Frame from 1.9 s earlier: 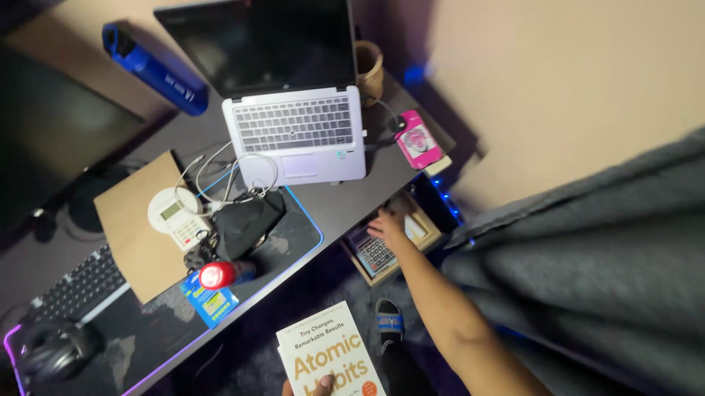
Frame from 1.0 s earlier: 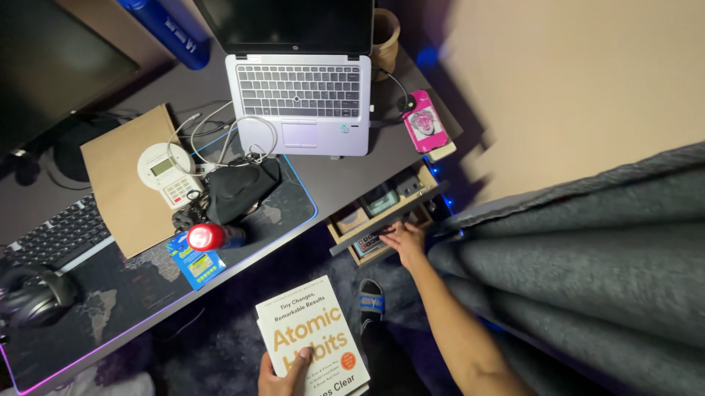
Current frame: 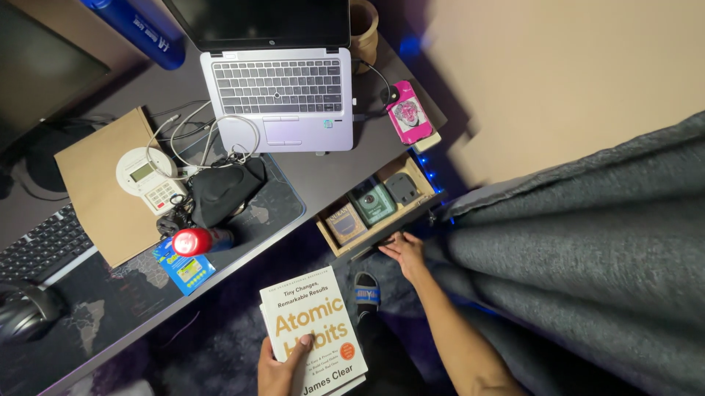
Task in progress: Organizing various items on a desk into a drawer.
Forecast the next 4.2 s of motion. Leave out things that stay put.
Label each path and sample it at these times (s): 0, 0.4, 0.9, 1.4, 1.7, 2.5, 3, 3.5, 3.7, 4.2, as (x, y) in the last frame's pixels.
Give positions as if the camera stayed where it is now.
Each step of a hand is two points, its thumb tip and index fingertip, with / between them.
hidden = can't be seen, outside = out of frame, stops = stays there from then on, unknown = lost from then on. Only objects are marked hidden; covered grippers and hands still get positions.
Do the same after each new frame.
stack of white books (Atomic Habits on top): (313, 333) (312, 327) (301, 338) (303, 343) (304, 347) (309, 341) (309, 348) (306, 343) (305, 342) (293, 361)
wooden drawer with dark front: (380, 209) (370, 197) (352, 197) (353, 198) (349, 195) (373, 223) (379, 225) (372, 236) stops
small blue and gold Quran: (345, 223) (345, 223) (345, 223) (345, 223) (345, 223) (345, 223) (345, 223) (345, 223) (345, 223) (292, 260)
left hand: (308, 338)/(291, 332) (305, 330)/(290, 326) (298, 345)/(283, 343) (297, 350)/(281, 348) (298, 354)/(282, 352) (303, 346)/(288, 341) (303, 353)/(287, 347) (297, 347)/(286, 340) (295, 345)/(288, 339) (284, 367)/(274, 362)
right hand: (397, 232)/(393, 235) (383, 206)/(377, 211) (367, 196)/(362, 201) (362, 193)/(361, 198) (362, 192)/(359, 197) (402, 251)/(395, 253) (406, 253)/(402, 253) (386, 272)/(393, 281) (350, 237)/(350, 219) (330, 240)/(327, 220)

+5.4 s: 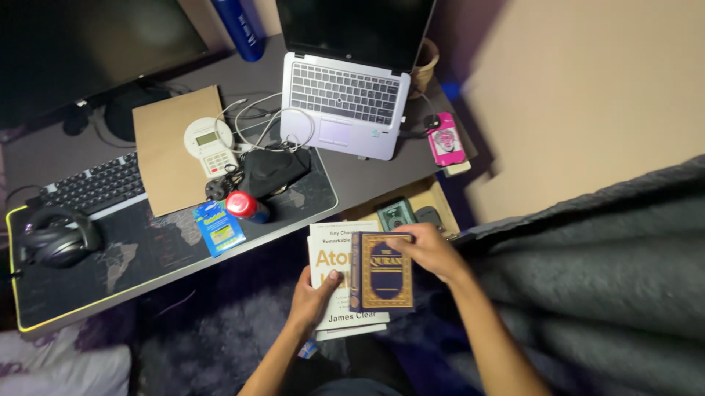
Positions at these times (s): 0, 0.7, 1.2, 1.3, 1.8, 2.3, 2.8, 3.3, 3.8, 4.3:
stack of white books (Atomic Habits on top): (347, 277) (354, 273) (361, 269) (363, 278) (358, 286) (371, 269) (400, 241) (383, 224) stops
small blue and gold Quran: (382, 271) (366, 273) (377, 272) (382, 278) (371, 283) (376, 267) (401, 236) (383, 217) stops
left hand: (335, 273)/(330, 267) (344, 276)/(336, 264) (343, 259)/(317, 232) (334, 240)/(322, 215) (328, 212)/(342, 228) (366, 266)/(366, 259) (368, 267)/(363, 264) (335, 274)/(338, 274) (331, 277)/(336, 279) (338, 270)/(343, 276)
right hand: (389, 242)/(384, 242) (376, 244)/(394, 218) (382, 245)/(369, 243) (384, 250)/(367, 255) (378, 258)/(358, 261) (384, 254)/(384, 242) (406, 234)/(405, 227) (387, 212)/(390, 205) (384, 214)/(387, 201) (383, 221)/(395, 203)

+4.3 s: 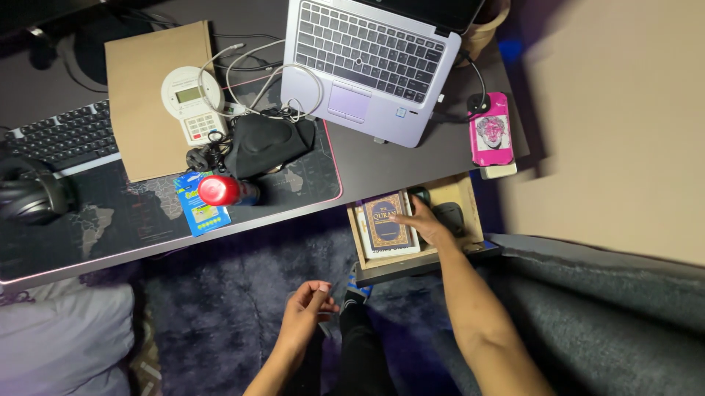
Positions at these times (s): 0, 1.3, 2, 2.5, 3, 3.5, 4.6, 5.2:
green patterned pouch: (418, 210) (418, 210) (424, 216) (423, 216) (426, 218) (431, 215) (429, 225) (440, 205)
left hand: (324, 285)/(331, 289) (333, 289)/(340, 293) (330, 289)/(337, 296) (330, 291)/(337, 296) (336, 293)/(343, 298) (359, 283)/(360, 286) (423, 223)/(411, 213) (409, 226)/(409, 222)
right hand: (390, 221)/(408, 194) (393, 220)/(415, 205) (428, 197)/(432, 198) (429, 202)/(437, 201) (429, 201)/(434, 202) (443, 207)/(449, 210) (447, 204)/(445, 204) (455, 208)/(458, 204)

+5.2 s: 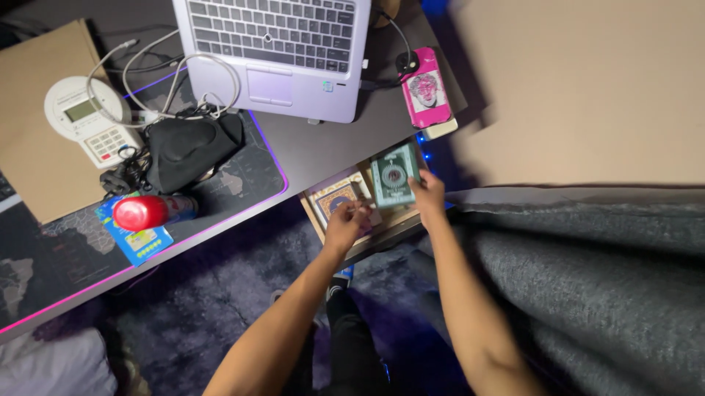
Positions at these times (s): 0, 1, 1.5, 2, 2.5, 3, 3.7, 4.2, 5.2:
green patterned pouch: (393, 177) (376, 166) (377, 163) (377, 163) (377, 163) (377, 163) (377, 163) (377, 163) hidden
blue and yellow retail packet: (137, 233) (137, 233) (137, 233) (137, 233) (137, 233) (128, 243) (134, 258) (202, 290) (397, 153)
left hand: (363, 210)/(363, 205) (354, 235)/(357, 235) (350, 222)/(355, 226) (334, 227)/(338, 227) (228, 270)/(229, 245) (128, 282)/(113, 284) (143, 265)/(89, 263) (207, 283)/(215, 273) (341, 253)/(346, 256)
right hand: (408, 178)/(410, 173) (386, 153)/(393, 147) (354, 168)/(359, 167) (354, 163)/(355, 160) (248, 283)/(238, 267) (156, 329)/(151, 323) (211, 312)/(204, 311) (235, 295)/(236, 295) (397, 155)/(409, 148)

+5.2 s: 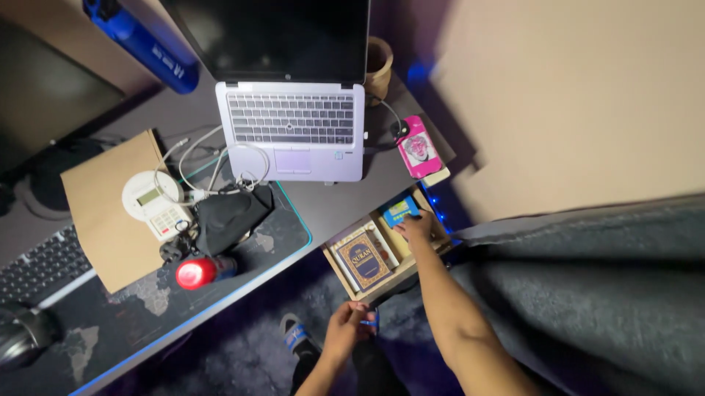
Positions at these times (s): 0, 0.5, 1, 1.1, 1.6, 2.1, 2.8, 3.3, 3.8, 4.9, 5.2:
dark gray plastic mounting plate: (414, 238) (414, 238) (414, 238) (414, 238) (409, 230) (408, 232) (380, 257) (362, 271) (358, 275) (376, 253) (376, 251)
blue and yellow retail packet: (401, 212) (392, 210) (392, 210) (392, 210) (392, 210) (392, 210) (392, 210) (388, 216) (376, 213) (379, 227) (385, 226)
left hand: (361, 306)/(366, 309) (362, 310)/(368, 313) (358, 309)/(365, 313) (358, 309)/(365, 314) (355, 314)/(361, 317) (354, 308)/(361, 312) (381, 250)/(387, 257) (353, 262)/(357, 265) (351, 269)/(357, 271) (369, 245)/(372, 247) (369, 244)/(372, 244)
right hand: (403, 217)/(412, 210) (395, 224)/(401, 219) (395, 223)/(396, 223) (394, 225)/(398, 227) (404, 230)/(408, 213) (401, 232)/(417, 212) (384, 260)/(386, 253) (378, 242)/(403, 213) (369, 221)/(384, 196) (375, 233)/(375, 206) (379, 232)/(375, 209)

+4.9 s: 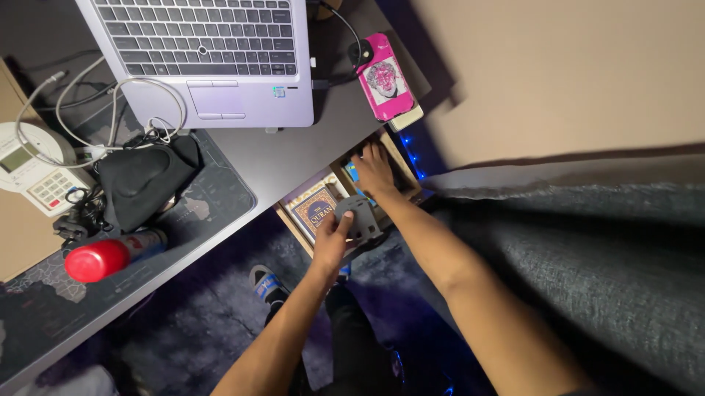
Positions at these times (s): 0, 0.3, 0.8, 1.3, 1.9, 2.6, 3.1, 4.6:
dark gray plastic mounting plate: (358, 219) (359, 218) (357, 226) (366, 229) (384, 188) (395, 177) (388, 177) (307, 276)
blue and yellow retail packet: (360, 176) (367, 172) (375, 166) (381, 165) stops
left hand: (349, 213)/(353, 211) (349, 213)/(352, 209) (349, 219)/(353, 216) (355, 221)/(360, 214) (379, 179)/(364, 176) (394, 170)/(378, 163) (390, 177)/(371, 167) (96, 353)/(118, 344)
right hand: (355, 185)/(353, 151) (360, 182)/(353, 154) (358, 178)/(365, 148) (381, 209)/(376, 208) (412, 190)/(414, 179) (420, 201)/(410, 198) (407, 208)/(397, 206) (127, 301)/(141, 243)

